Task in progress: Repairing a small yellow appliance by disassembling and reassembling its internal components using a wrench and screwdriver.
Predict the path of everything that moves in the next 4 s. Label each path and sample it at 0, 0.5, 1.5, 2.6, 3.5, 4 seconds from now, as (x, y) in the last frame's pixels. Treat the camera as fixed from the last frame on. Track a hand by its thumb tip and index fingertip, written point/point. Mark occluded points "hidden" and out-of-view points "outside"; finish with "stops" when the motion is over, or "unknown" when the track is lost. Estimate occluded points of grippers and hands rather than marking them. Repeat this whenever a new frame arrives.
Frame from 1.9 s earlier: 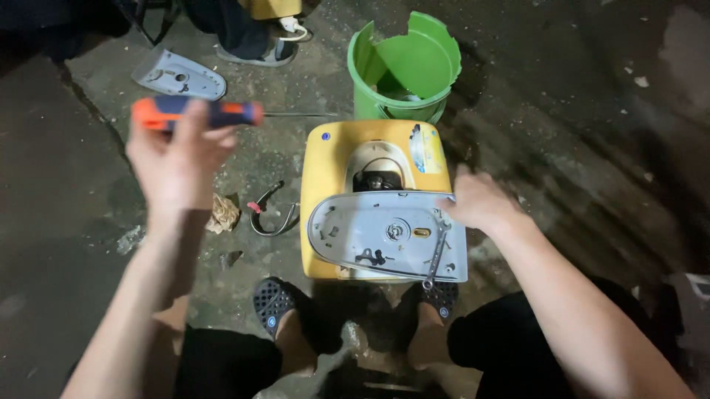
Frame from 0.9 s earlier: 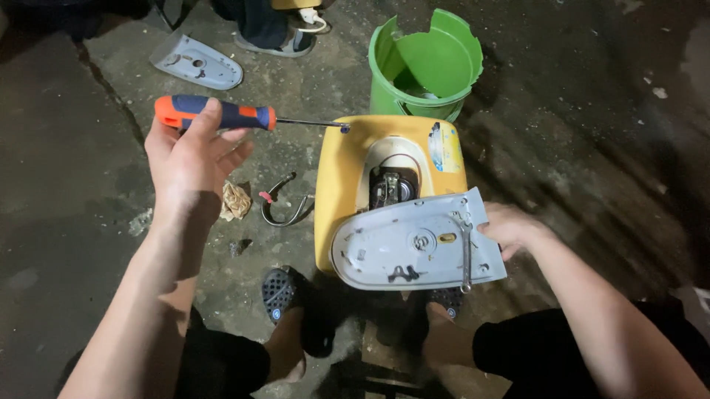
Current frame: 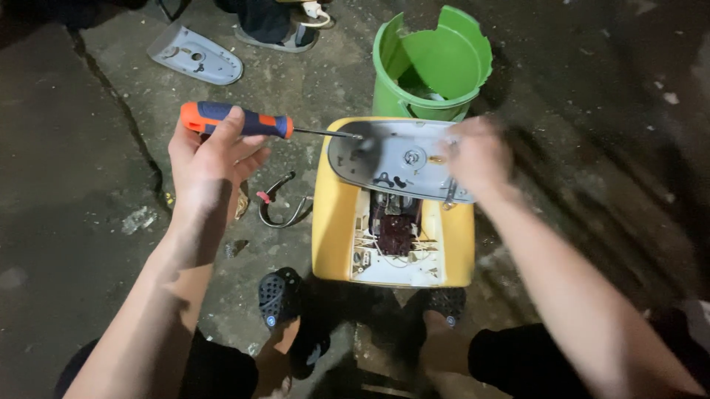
orange and blue screwdriver: (255, 123) (245, 120) (254, 125) (157, 69) (221, 105) (398, 183)
small metal wrench: (451, 188) (457, 157) stops
small black clamp: (399, 183) (398, 186) (428, 197) hidden (426, 189) hidden
small metal screw: hidden hidden hidden hidden (419, 170) (433, 188)
left hand: (235, 111)/(226, 117) (222, 108)/(214, 115) (231, 112)/(224, 118) (117, 69)/(130, 75) (203, 78)/(206, 75) (437, 193)/(427, 175)
right hand: (440, 147)/(446, 143) (394, 195)/(393, 184) (433, 195)/(425, 181) (406, 186)/(406, 181) (421, 174)/(415, 175) (436, 197)/(417, 199)

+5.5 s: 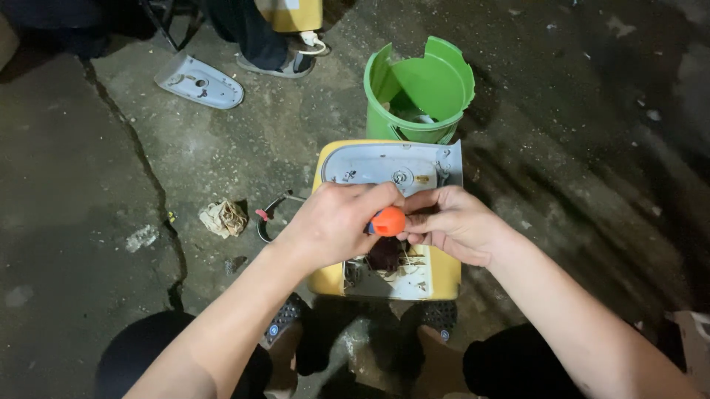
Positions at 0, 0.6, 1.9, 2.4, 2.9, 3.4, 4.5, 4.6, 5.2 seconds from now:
orange and blue screwdriver: (386, 223) (392, 227) (355, 216) (140, 243) (220, 282) (282, 290) (248, 248) (248, 249) (291, 267)
small black clamp: hidden hidden (398, 223) (380, 283) (362, 273) hidden hidden hidden hidden
left hand: (379, 224)/(391, 207) (376, 227)/(397, 210) (381, 232)/(369, 211) (154, 204)/(156, 220) (185, 245)/(203, 262) (289, 280)/(268, 275) (214, 232)/(222, 238) (216, 233)/(224, 239) (305, 253)/(282, 246)
right hand: (403, 225)/(396, 209) (407, 215)/(397, 189) (400, 238)/(399, 209) (375, 294)/(379, 276) (356, 284)/(357, 269) (361, 278)/(362, 277) (356, 280)/(354, 281) (356, 279)/(354, 280) (362, 281)/(361, 266)

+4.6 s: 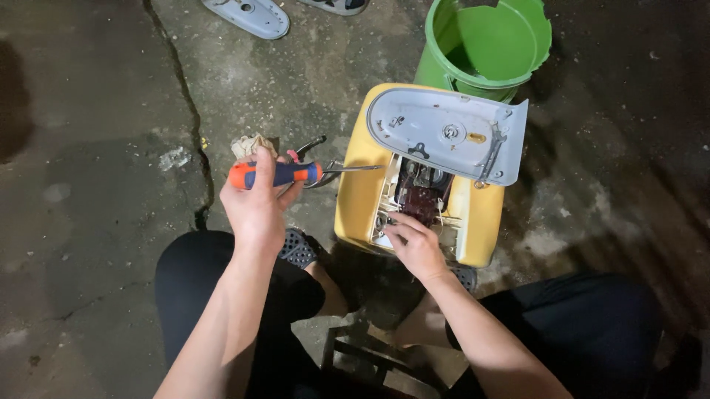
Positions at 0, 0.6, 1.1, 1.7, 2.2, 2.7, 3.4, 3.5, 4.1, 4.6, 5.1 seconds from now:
orange and blue screwdriver: (291, 173) (332, 199) (377, 208) (386, 206) (382, 193) (406, 199) (415, 201) (415, 201) (410, 191) (408, 196) (416, 188)
left hand: (263, 149)/(268, 159) (349, 187)/(326, 176) (402, 224)/(375, 195) (410, 220)/(389, 195) (407, 211)/(387, 181) (414, 214)/(420, 180) (426, 208)/(434, 180) (426, 211)/(431, 183) (419, 199)/(430, 172) (418, 205)/(431, 177) (423, 195)/(436, 170)
right hand: (387, 231)/(385, 231) (390, 234)/(393, 219) (386, 236)/(396, 207) (386, 233)/(389, 217) (386, 233)/(394, 217) (389, 230)/(393, 227) (389, 232)/(392, 228) (393, 232)/(397, 230) (387, 230)/(390, 221) (386, 230)/(392, 223) (393, 220)/(392, 217)

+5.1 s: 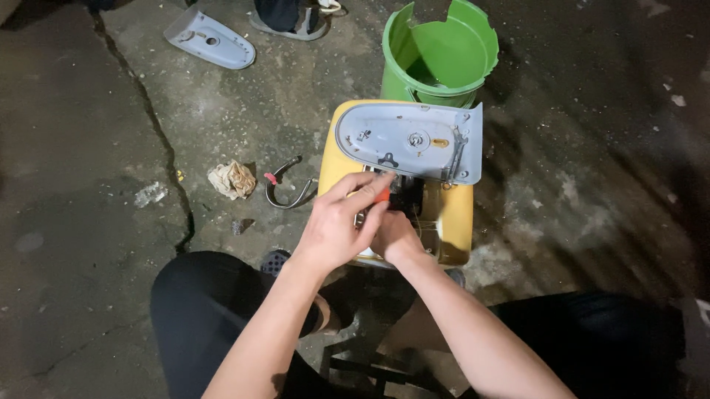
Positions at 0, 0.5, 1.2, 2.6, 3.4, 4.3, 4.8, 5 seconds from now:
orange and blue screwdriver: (380, 197) (376, 205) (379, 208) (376, 201) (373, 203) (372, 204) stops
left hand: (388, 203)/(396, 179) (385, 208)/(390, 183) (390, 215)/(396, 189) (376, 203)/(389, 184) (375, 202)/(387, 182) (379, 204)/(386, 188) stops

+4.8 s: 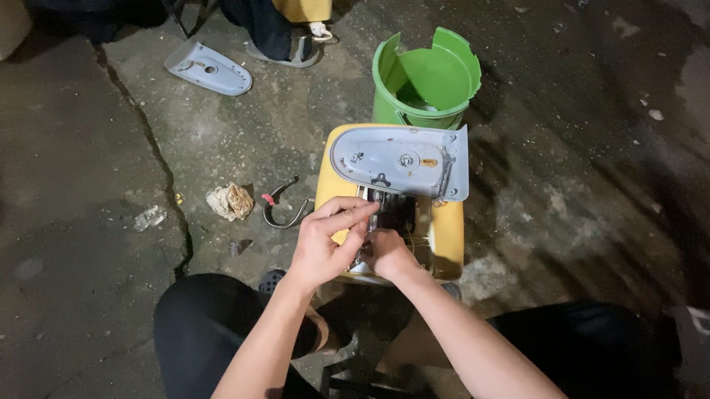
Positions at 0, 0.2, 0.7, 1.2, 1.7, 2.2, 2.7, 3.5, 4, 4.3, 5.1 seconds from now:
right hand: (361, 253)/(368, 251) (361, 250)/(368, 252) (362, 249)/(369, 249) (361, 255)/(364, 246) (362, 252)/(366, 250) (361, 252)/(366, 249) (362, 253)/(368, 248) (362, 255)/(366, 247) (379, 263)/(378, 254) (374, 269)/(369, 257) (364, 265)/(366, 262)

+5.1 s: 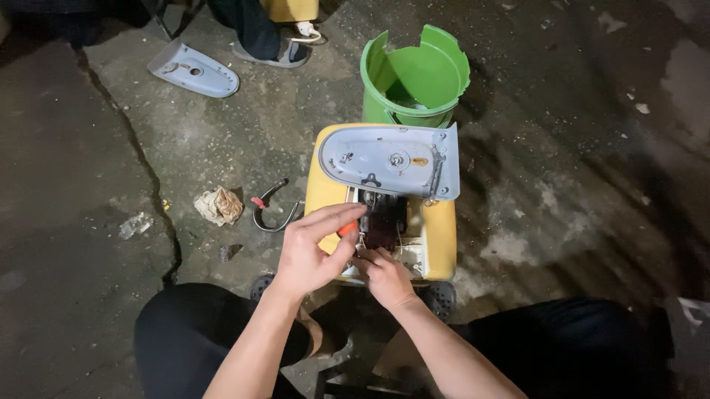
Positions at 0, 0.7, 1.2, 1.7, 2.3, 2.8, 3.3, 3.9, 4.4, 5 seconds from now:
orange and blue screwdriver: (347, 229) (355, 219) (346, 230) (349, 224) (356, 222) (347, 217) (353, 207) (354, 215) (357, 213) (363, 216)
small metal wrench: (435, 177) (435, 177) (435, 177) (435, 177) (435, 177) (435, 177) (435, 177) (435, 177) (432, 169) (415, 180)
left hand: (360, 231)/(367, 214) (360, 228)/(370, 210) (353, 242)/(358, 215) (356, 233)/(360, 212) (356, 232)/(369, 214) (351, 224)/(351, 221) (359, 219)/(368, 195) (357, 228)/(366, 206) (362, 223)/(368, 205) (367, 227)/(371, 211)
right hand: (356, 269)/(359, 265) (362, 273)/(360, 278) (362, 274)/(362, 273) (360, 272)/(352, 262) (369, 243)/(371, 225) (361, 244)/(356, 192) (361, 236)/(359, 208) (428, 187)/(430, 180) (431, 191)/(434, 182) (414, 159)/(407, 157)

